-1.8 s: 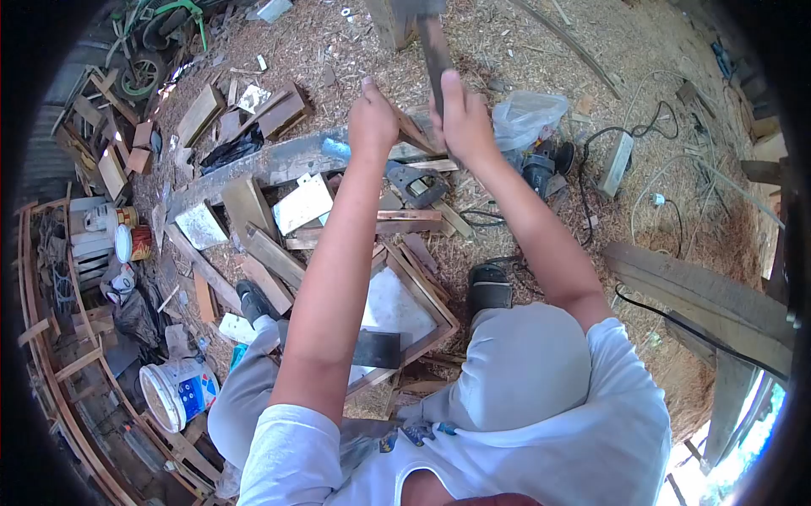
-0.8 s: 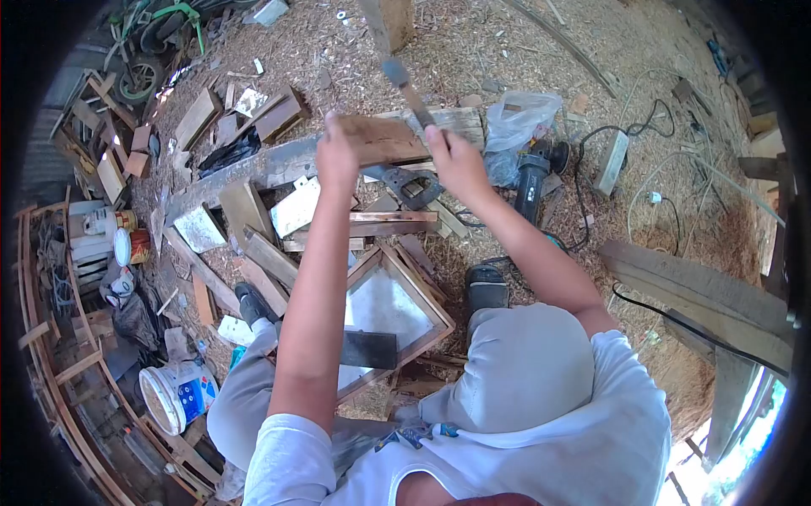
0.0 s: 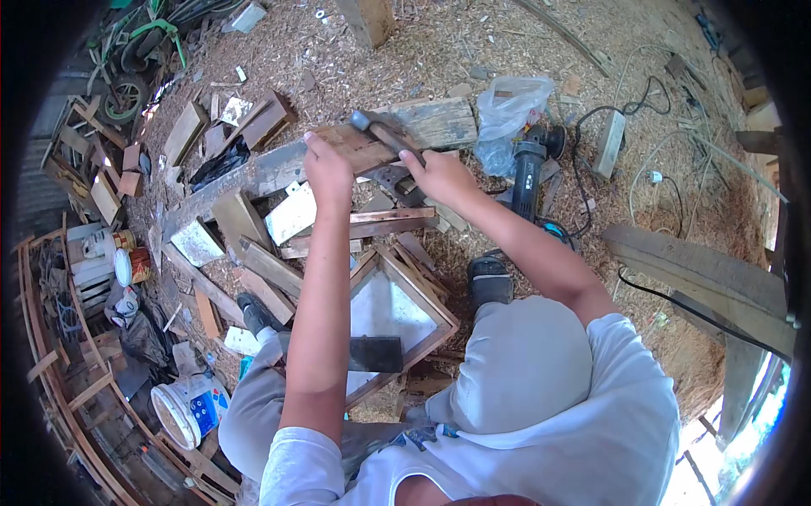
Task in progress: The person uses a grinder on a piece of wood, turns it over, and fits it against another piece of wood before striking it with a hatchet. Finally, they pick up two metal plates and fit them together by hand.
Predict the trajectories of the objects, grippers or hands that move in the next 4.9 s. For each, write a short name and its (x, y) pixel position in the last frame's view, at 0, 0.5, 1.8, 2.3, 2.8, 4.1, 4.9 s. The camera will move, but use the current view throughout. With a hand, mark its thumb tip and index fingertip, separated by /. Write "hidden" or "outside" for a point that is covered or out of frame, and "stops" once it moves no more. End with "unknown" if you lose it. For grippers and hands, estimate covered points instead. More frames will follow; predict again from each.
hatchet with wooden handle: (388, 139) (387, 140) (407, 120) (478, 104) (493, 117) (512, 82) (474, 79)
short brown wooden board: (359, 145) (359, 143) (369, 145) (405, 162) (407, 158) (436, 110) (390, 89)
left hand: (306, 129)/(337, 135) (311, 119)/(341, 131) (330, 132)/(340, 137) (376, 207)/(403, 188) (386, 199)/(395, 177) (397, 145)/(377, 109) (383, 90)/(374, 97)
right hand: (405, 151)/(427, 167) (409, 157)/(431, 174) (421, 132)/(437, 163) (452, 114)/(459, 131) (467, 130)/(466, 138) (474, 100)/(478, 102) (458, 117)/(465, 117)

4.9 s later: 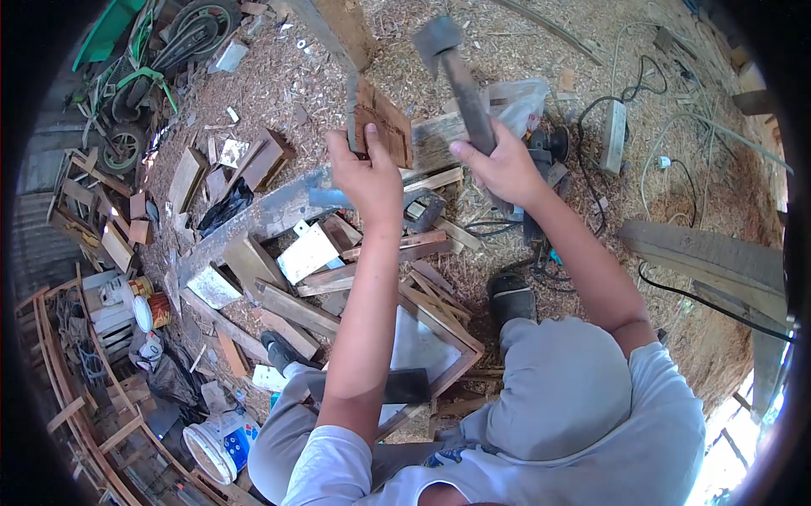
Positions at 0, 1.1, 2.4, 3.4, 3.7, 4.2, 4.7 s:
hatchet with wooden handle: (465, 96) (422, 174) (452, 178) (446, 176) (442, 178) (450, 181) (453, 172)
short brown wooden board: (379, 121) (399, 134) (408, 136) (416, 131) (413, 132) (412, 139) (403, 139)
left hand: (371, 124)/(364, 131) (345, 104)/(350, 95) (371, 101)/(372, 92) (375, 99)/(373, 92) (370, 103)/(372, 95) (365, 108)/(371, 99) (360, 109)/(363, 89)
right hand: (454, 141)/(462, 138) (441, 216)/(456, 207) (461, 209)/(468, 212) (462, 202)/(470, 211) (459, 202)/(469, 209) (458, 205)/(468, 208) (457, 192)/(470, 206)

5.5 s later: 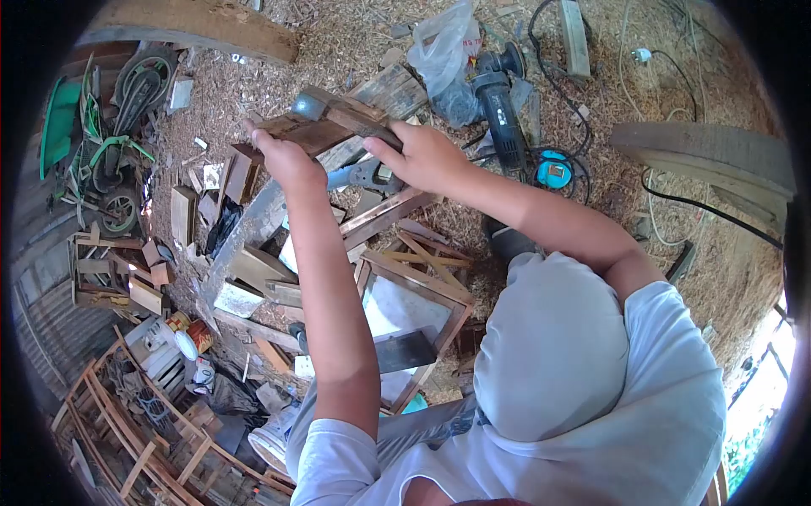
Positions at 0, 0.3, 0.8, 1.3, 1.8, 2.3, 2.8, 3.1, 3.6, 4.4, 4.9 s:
hatchet with wooden handle: (350, 120) (340, 129) (359, 125) (373, 122) (359, 108) (394, 115) (373, 111) (365, 103) (374, 113) (378, 118) (362, 112)
short brown wooden board: (310, 132) (323, 112) (325, 110) (319, 118) (319, 115) (339, 115) (332, 117) stops
left hand: (255, 127)/(252, 115) (264, 109)/(260, 97) (267, 98)/(255, 86) (263, 108)/(258, 90) (265, 107)/(252, 92) (268, 85)/(274, 67) (265, 98)/(284, 83) (258, 106)/(276, 86) (257, 105)/(269, 88) (263, 96)/(286, 89) (256, 94)/(278, 91)
right hand: (368, 143)/(393, 147) (362, 148)/(386, 152) (383, 143)/(408, 152) (389, 137)/(413, 144) (379, 118)/(402, 140) (404, 126)/(428, 134) (386, 126)/(404, 138) (381, 117)/(401, 146) (392, 130)/(411, 150) (393, 130)/(410, 138) (378, 118)/(403, 132)

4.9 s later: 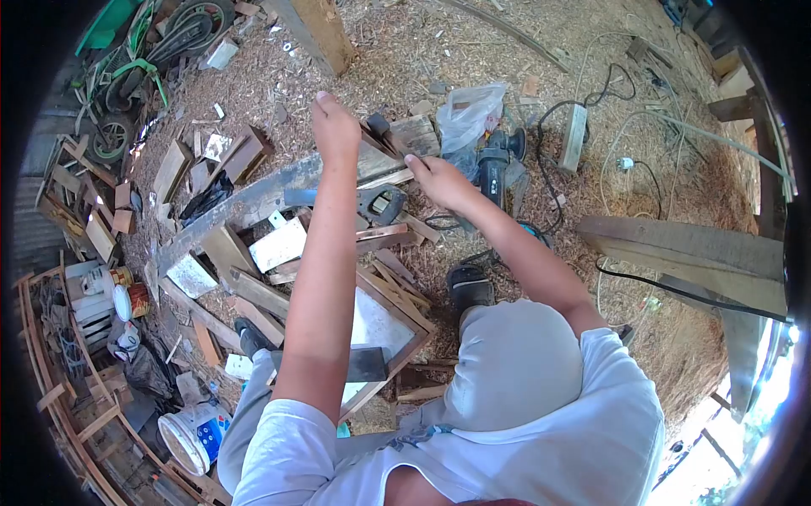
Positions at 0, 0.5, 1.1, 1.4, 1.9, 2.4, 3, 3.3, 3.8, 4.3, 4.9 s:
hatchet with wooden handle: (394, 144) (417, 144) (407, 141) (407, 154) (407, 118) (418, 152) (412, 160) (433, 124) (404, 163) (392, 130) (392, 137)
short brown wooden board: (366, 137) (380, 137) (375, 132) (374, 138) (369, 138) (364, 138) (391, 150) (369, 139) (360, 144) (351, 146) (347, 149)
left hand: (322, 89)/(335, 96) (346, 85)/(350, 90) (335, 87)/(347, 93) (334, 88)/(347, 93) (325, 92)/(338, 97) (323, 94)/(336, 96) (359, 86)/(360, 89) (331, 91)/(336, 95) (322, 101)/(321, 103) (308, 110)/(304, 110) (297, 119)/(306, 117)
right hand: (408, 154)/(417, 174) (401, 150)/(407, 170) (411, 157)/(410, 173) (410, 172)/(417, 185) (413, 136)/(407, 158) (422, 162)/(426, 192) (417, 166)/(414, 199) (439, 126)/(427, 160) (406, 176)/(410, 201) (403, 146)/(401, 156) (403, 150)/(404, 169)

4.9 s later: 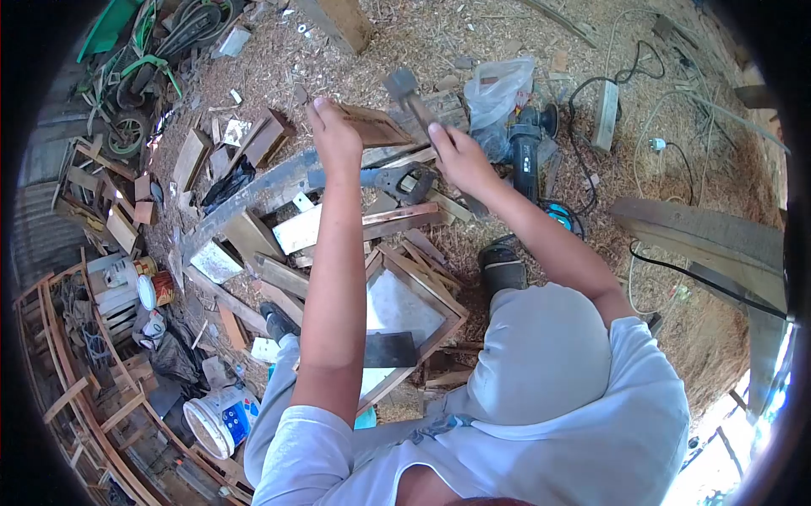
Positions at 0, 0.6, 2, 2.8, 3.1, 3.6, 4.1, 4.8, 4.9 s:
hatchet with wooden handle: (419, 113) (412, 125) (417, 119) (420, 119) (430, 150) (424, 152) (427, 106) (425, 124) (424, 151)
short brown wooden board: (371, 126) hidden (355, 135) (379, 121) (380, 126) (385, 131) (380, 124) (376, 124) (372, 122)
right hand: (432, 126)/(433, 146) (430, 136)/(438, 153) (429, 136)/(434, 154) (432, 139)/(429, 155) (440, 160)/(443, 178) (430, 158)/(442, 177) (436, 121)/(434, 148) (433, 136)/(439, 161) (431, 157)/(447, 173)

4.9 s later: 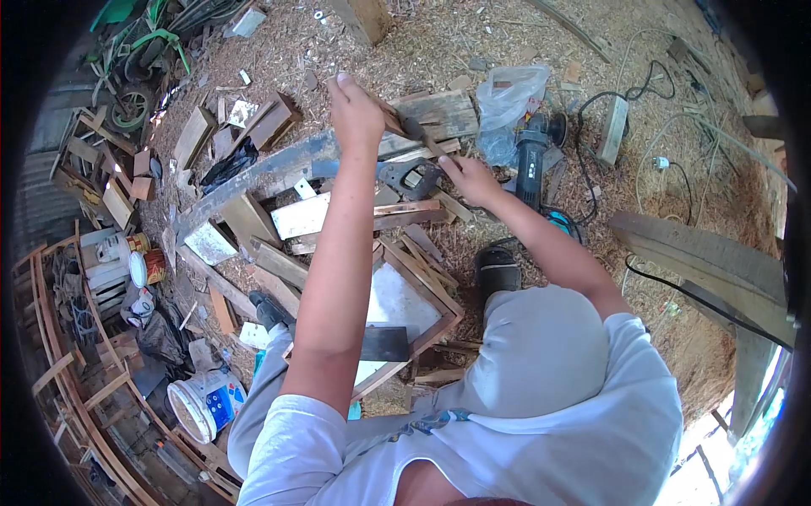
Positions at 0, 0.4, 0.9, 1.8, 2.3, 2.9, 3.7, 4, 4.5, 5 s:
hatchet with wooden handle: (432, 148) (451, 95) (449, 117) (463, 125) (463, 77) (436, 87) (455, 86) (440, 94) (482, 84) (461, 106)
short brown wooden board: (385, 114) (385, 116) (387, 114) (345, 140) (367, 130) (370, 133) (381, 140) (389, 140) (416, 112) (418, 140)
left hand: (343, 70)/(345, 74) (337, 73)/(343, 75) (339, 71)/(347, 74) (309, 164)/(294, 139) (321, 170)/(325, 149) (325, 157)/(311, 147) (345, 149)/(329, 127) (369, 131)/(344, 94) (412, 154)/(403, 151) (416, 142)/(405, 145)
right hand: (439, 155)/(453, 171) (458, 105)/(451, 138) (458, 123)/(456, 157) (446, 141)/(459, 163) (427, 125)/(444, 124) (433, 142)/(450, 118) (433, 131)/(451, 112) (420, 143)/(439, 126) (451, 106)/(459, 112) (462, 122)/(461, 144)

